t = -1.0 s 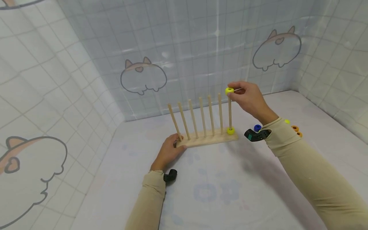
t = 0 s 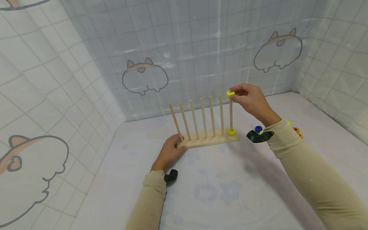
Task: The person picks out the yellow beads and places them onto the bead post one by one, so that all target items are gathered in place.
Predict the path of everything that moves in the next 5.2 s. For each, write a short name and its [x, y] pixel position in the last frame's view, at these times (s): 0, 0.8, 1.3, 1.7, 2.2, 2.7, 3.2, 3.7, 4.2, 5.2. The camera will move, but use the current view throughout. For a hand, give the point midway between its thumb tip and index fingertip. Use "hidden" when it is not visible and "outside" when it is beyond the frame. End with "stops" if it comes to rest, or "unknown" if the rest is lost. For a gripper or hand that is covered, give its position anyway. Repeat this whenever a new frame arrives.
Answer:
yellow bead: [231, 94] [231, 129] stops
right hand: [226, 93] [227, 94] [233, 96] [241, 102] [245, 108] [255, 114] [262, 119] [266, 124] [269, 129] [268, 133]

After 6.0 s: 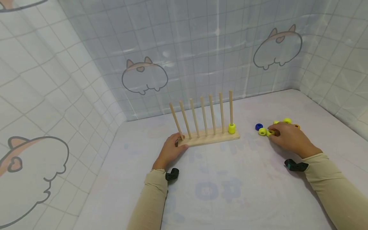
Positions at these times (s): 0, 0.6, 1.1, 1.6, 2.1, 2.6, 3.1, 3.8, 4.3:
yellow bead: [270, 133] [271, 130] [271, 126] [271, 125] [269, 123] [262, 123] [258, 124] [254, 117] [247, 108]
right hand: [266, 134] [267, 130] [267, 126] [267, 124] [265, 122] [258, 122] [253, 123] [250, 114] [242, 105]

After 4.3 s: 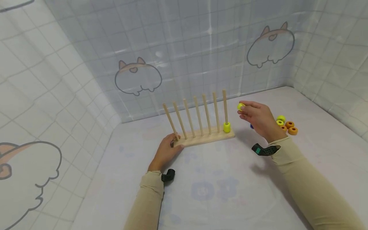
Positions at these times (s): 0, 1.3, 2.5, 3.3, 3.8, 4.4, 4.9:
yellow bead: [241, 107] [234, 93] [228, 87] [225, 86] stops
right hand: [236, 104] [229, 90] [223, 84] [220, 83] stops

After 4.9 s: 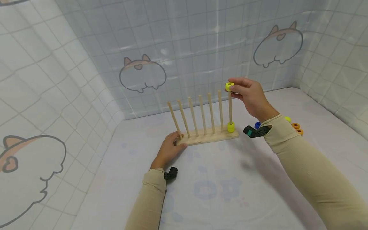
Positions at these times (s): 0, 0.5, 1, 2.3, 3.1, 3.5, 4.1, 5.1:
yellow bead: [229, 86] [229, 87] [230, 87] [229, 91] [231, 122] stops
right hand: [224, 83] [224, 84] [224, 84] [225, 83] [236, 89] [246, 95] [254, 106] [266, 122]

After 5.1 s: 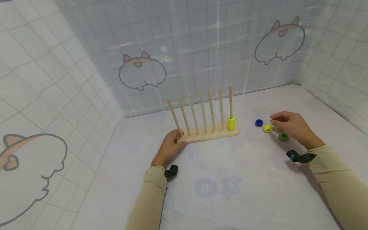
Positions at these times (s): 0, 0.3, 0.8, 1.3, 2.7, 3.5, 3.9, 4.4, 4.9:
yellow bead: [267, 128] [267, 128] [266, 129] [265, 129] [267, 123] [267, 122] [267, 122] [266, 122] [269, 119]
right hand: [267, 120] [265, 123] [263, 126] [262, 128] [261, 122] [261, 122] [261, 122] [261, 122] [264, 120]

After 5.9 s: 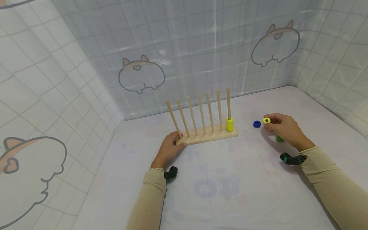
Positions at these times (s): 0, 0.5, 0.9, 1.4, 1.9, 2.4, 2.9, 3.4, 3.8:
yellow bead: [266, 121] [266, 120] [267, 120] [265, 120] [263, 119] [260, 120] [252, 118] [247, 113] [242, 108]
right hand: [260, 121] [261, 121] [261, 120] [260, 120] [258, 120] [254, 118] [246, 116] [242, 110] [238, 105]

